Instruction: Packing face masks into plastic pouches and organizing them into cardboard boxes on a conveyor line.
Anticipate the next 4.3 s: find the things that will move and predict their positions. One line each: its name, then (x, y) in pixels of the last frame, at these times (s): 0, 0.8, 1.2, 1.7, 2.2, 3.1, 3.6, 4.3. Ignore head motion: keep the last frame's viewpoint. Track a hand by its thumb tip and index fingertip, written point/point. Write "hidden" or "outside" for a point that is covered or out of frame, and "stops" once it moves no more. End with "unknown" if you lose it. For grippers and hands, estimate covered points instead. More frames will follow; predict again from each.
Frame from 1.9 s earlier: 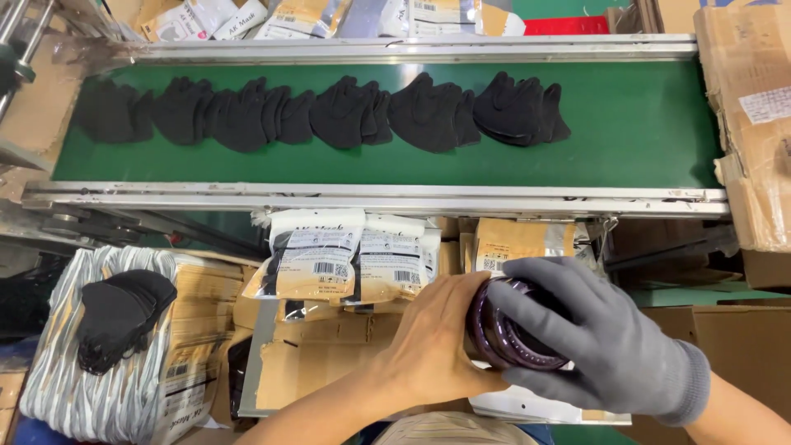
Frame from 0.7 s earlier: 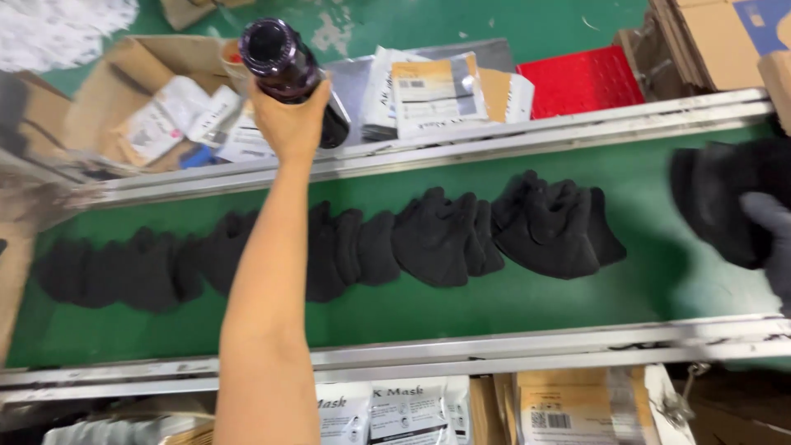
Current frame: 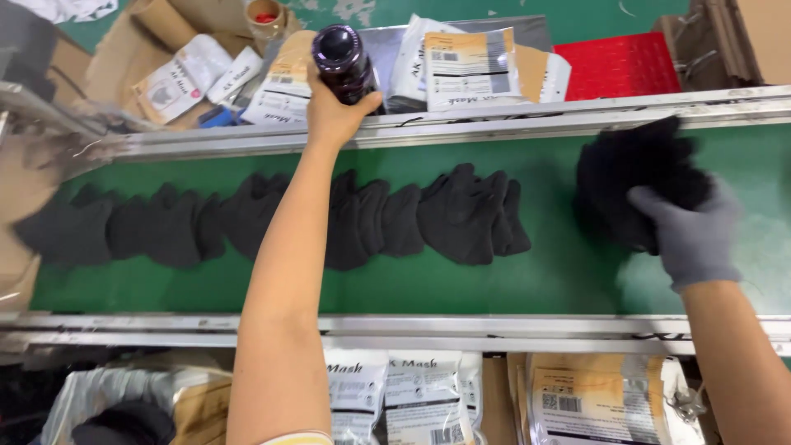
dark purple bottle: (346, 68) (347, 89) stops
bunch of black masks: (637, 183) (479, 202) (604, 314) (620, 444) (589, 437) (600, 433) outside outside
AK Mask plastic pouch: (596, 402) (596, 402) (596, 402) (596, 402) (596, 402) (596, 402) outside outside
left hand: (373, 97)/(300, 63) (410, 243)/(401, 218) (479, 268)/(488, 239) outside/(568, 371) outside/(575, 378) outside outside outside
right hand: (613, 200)/(631, 180) (494, 224)/(524, 191) (626, 328)/(631, 289) outside/(658, 410) outside/(604, 383) outside/(595, 411) outside outside

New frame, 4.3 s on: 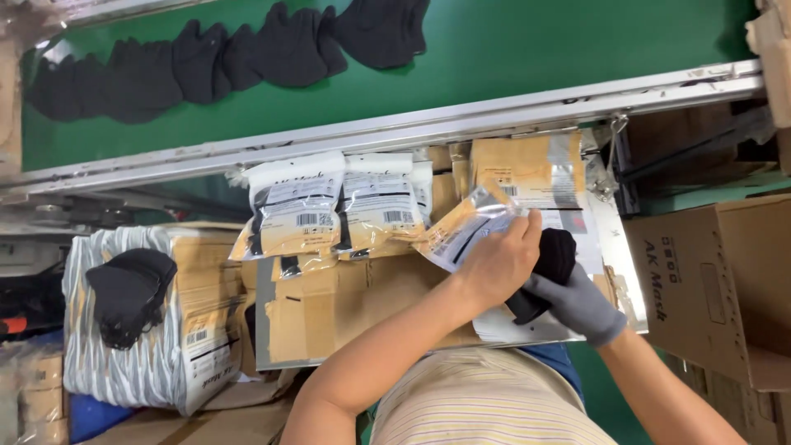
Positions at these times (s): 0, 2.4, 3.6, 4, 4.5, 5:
bunch of black masks: (284, 52) (400, 37) (534, 71) (573, 189) (567, 189) (562, 202)
AK Mask plastic pouch: (476, 235) (358, 208) stops
left hand: (530, 254)/(538, 217) (278, 76)/(264, 40) (495, 90)/(472, 35) (552, 230)/(533, 121) (524, 223)/(542, 140) (534, 241)/(553, 149)
right hand: (536, 272)/(531, 245) (665, 88)/(657, 102) (554, 87)/(559, 64) (577, 213)/(593, 154) (547, 218)/(571, 147) (547, 232)/(545, 182)

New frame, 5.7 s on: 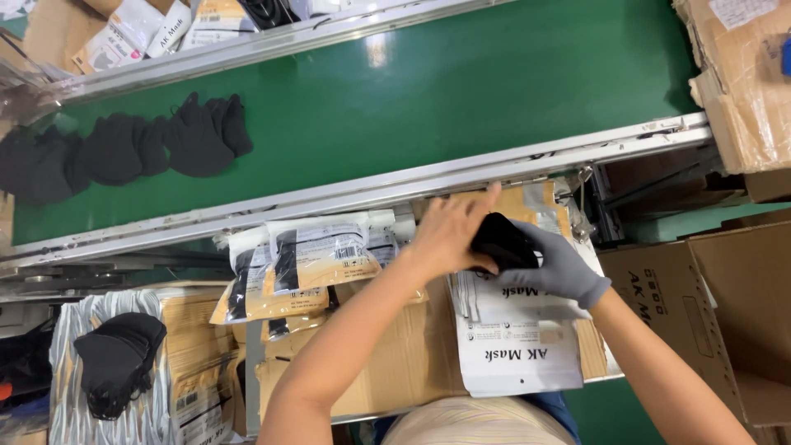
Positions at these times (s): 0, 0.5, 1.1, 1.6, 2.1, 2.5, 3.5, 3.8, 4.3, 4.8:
bunch of black masks: (504, 244) (522, 249) (559, 220) (565, 287) (545, 279) hidden hidden hidden hidden hidden
bunch of black masks: (146, 146) (146, 146) (146, 146) (146, 146) (146, 146) (146, 146) (146, 146) (146, 146) (146, 146) (246, 127)
AK Mask plastic pouch: (513, 257) (513, 257) (511, 258) (510, 264) (460, 308) (441, 376) (334, 263) (357, 286) stops
left hand: (491, 277)/(502, 179) (507, 312)/(508, 287) (526, 301)/(529, 287) (526, 270)/(527, 262) (529, 324)/(529, 286) (486, 359)/(497, 340) (289, 248)/(257, 224) (326, 261)/(302, 223) (204, 211)/(172, 182) (153, 164)/(135, 141)
right hand: (501, 283)/(502, 218) (542, 272)/(529, 223) (574, 257)/(561, 206) (553, 296)/(543, 277) (523, 310)/(507, 303) (493, 368)/(481, 345) (391, 276)/(369, 253) (377, 311)/(342, 263) unknown

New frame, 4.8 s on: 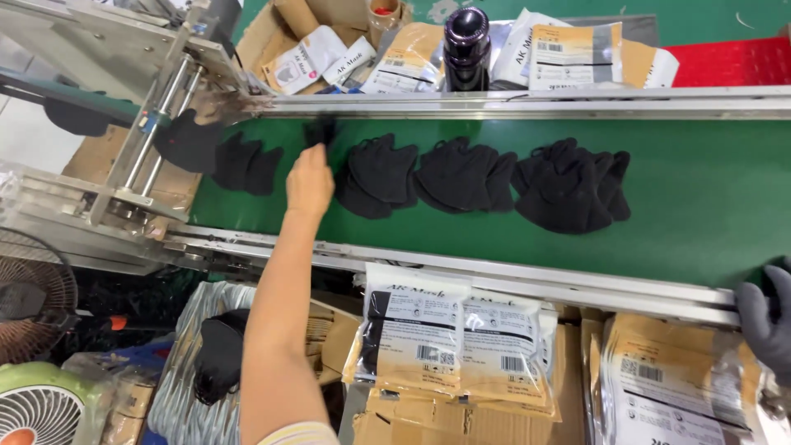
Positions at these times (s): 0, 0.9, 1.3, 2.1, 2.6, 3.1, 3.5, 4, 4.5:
bunch of black masks: (470, 177) (505, 192) (643, 243) (665, 375) (648, 396) (669, 387) (757, 434) outside outside
AK Mask plastic pouch: (674, 389) (674, 389) (674, 389) (674, 389) (674, 389) (674, 389) (653, 393) (605, 396) (611, 412)
left hand: (325, 167)/(321, 146) (491, 223)/(490, 174) (580, 238)/(598, 191) (621, 407)/(640, 303) (599, 411)/(636, 310) (613, 437)/(618, 418) (633, 432)/(647, 413) (647, 421)/(655, 404) outside/(660, 429)
right hand: (737, 292)/(745, 297) (540, 198)/(573, 182) (645, 256)/(687, 229) (632, 384)/(666, 321) (614, 400)/(620, 346) (647, 421)/(654, 357) outside/(747, 388) outside/(656, 428) outside/(637, 429)

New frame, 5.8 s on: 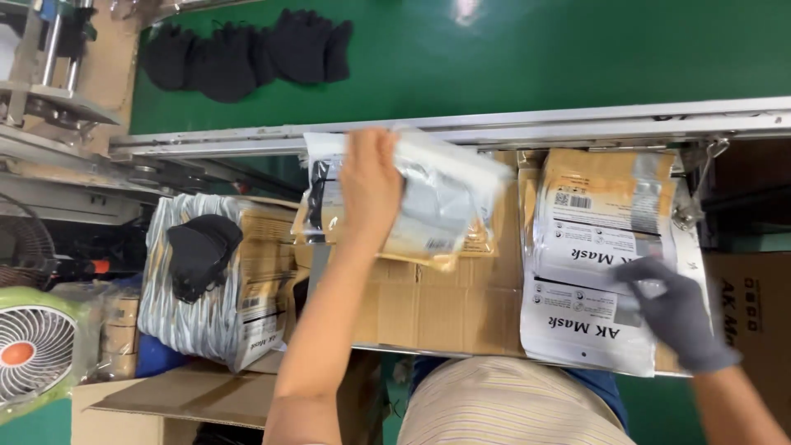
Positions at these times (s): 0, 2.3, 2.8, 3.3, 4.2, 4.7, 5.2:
bunch of black masks: (245, 56) (245, 56) (245, 56) (245, 56) (431, 42) (574, 70) (650, 251)
AK Mask plastic pouch: (433, 198) (427, 213) stops
black mask with thin ear loops: (204, 251) (199, 253) (170, 68) (320, 30) hidden hidden hidden
left hand: (396, 148)/(384, 125) (199, 260)/(169, 270) (194, 116)/(173, 90) (335, 84)/(331, 54) (433, 116)/(418, 50) (504, 109)/(483, 62) (573, 279)/(576, 173)

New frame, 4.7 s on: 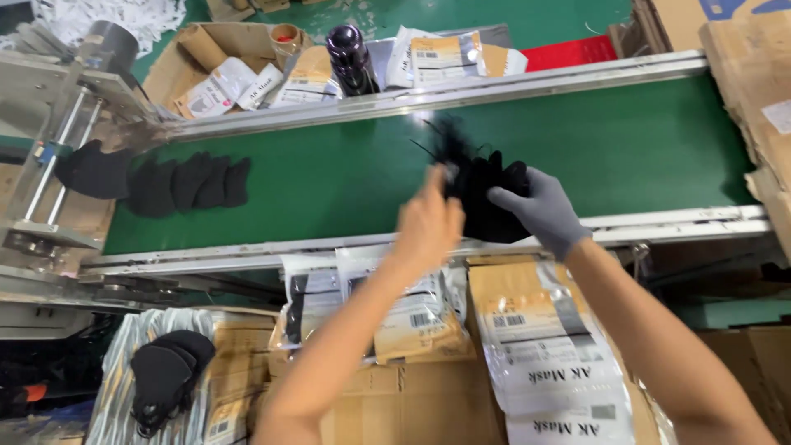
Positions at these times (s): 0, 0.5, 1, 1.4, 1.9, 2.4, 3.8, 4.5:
bunch of black masks: (484, 192) (539, 304) (531, 314) (563, 316) (598, 358) (616, 370) hidden hidden
AK Mask plastic pouch: (540, 334) (540, 334) (540, 334) (540, 334) (525, 328) (579, 344) (368, 345) (344, 297)
left hand: (455, 201)/(435, 166) (532, 345)/(520, 250) (525, 332)/(525, 243) (530, 387)/(535, 355) (541, 387)/(537, 370) (567, 380)/(579, 346) (340, 278)/(342, 271) (382, 261)/(356, 222)
right hand: (494, 198)/(499, 188) (545, 352)/(564, 265) (535, 345)/(528, 282) (574, 343)/(557, 306) (603, 367)/(599, 319) (601, 367)/(586, 361) (494, 372)/(491, 362) (434, 330)/(405, 304)

